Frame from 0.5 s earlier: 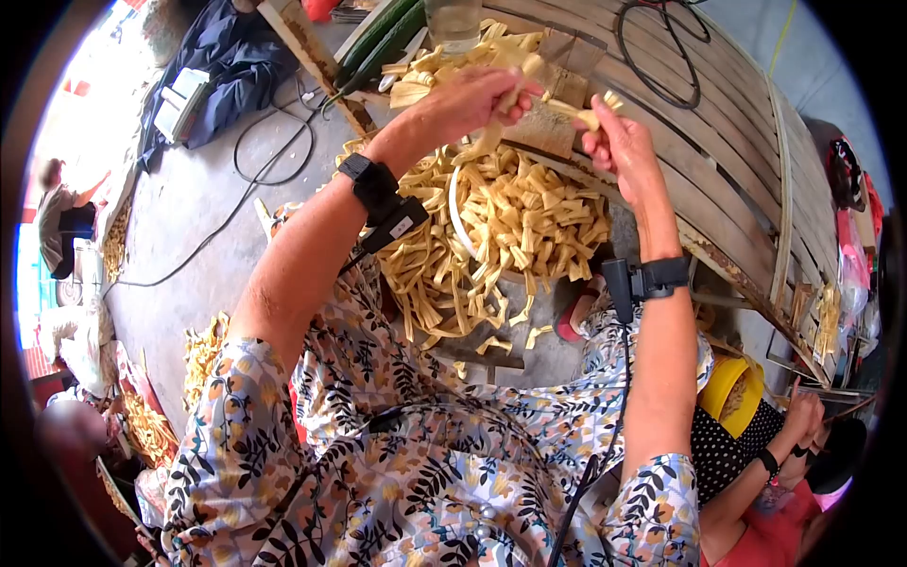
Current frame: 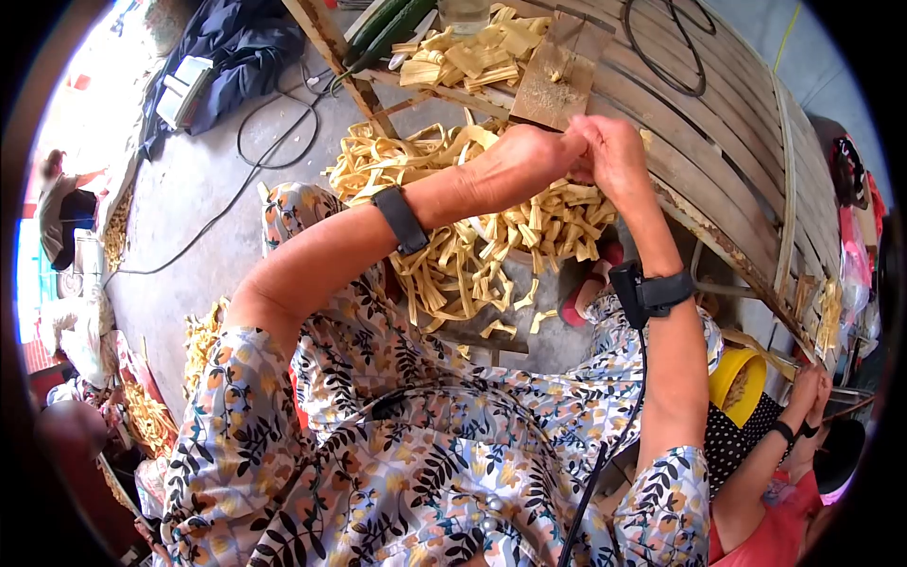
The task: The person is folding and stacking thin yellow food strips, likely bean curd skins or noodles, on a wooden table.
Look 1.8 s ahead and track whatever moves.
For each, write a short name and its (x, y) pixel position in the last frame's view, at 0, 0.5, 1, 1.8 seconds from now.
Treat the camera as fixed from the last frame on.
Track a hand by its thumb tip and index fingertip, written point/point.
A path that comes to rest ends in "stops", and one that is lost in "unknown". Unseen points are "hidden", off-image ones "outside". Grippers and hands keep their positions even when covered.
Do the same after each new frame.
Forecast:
long yellow bean curd strip: (574, 153) (539, 145) (537, 155) (542, 130)
left hand: (571, 163)/(574, 153) (532, 119)/(527, 138) (553, 149)/(567, 162) (539, 114)/(540, 113)
right hand: (571, 126)/(568, 142) (552, 166)/(516, 169) (540, 146)/(544, 135) (551, 123)/(550, 124)

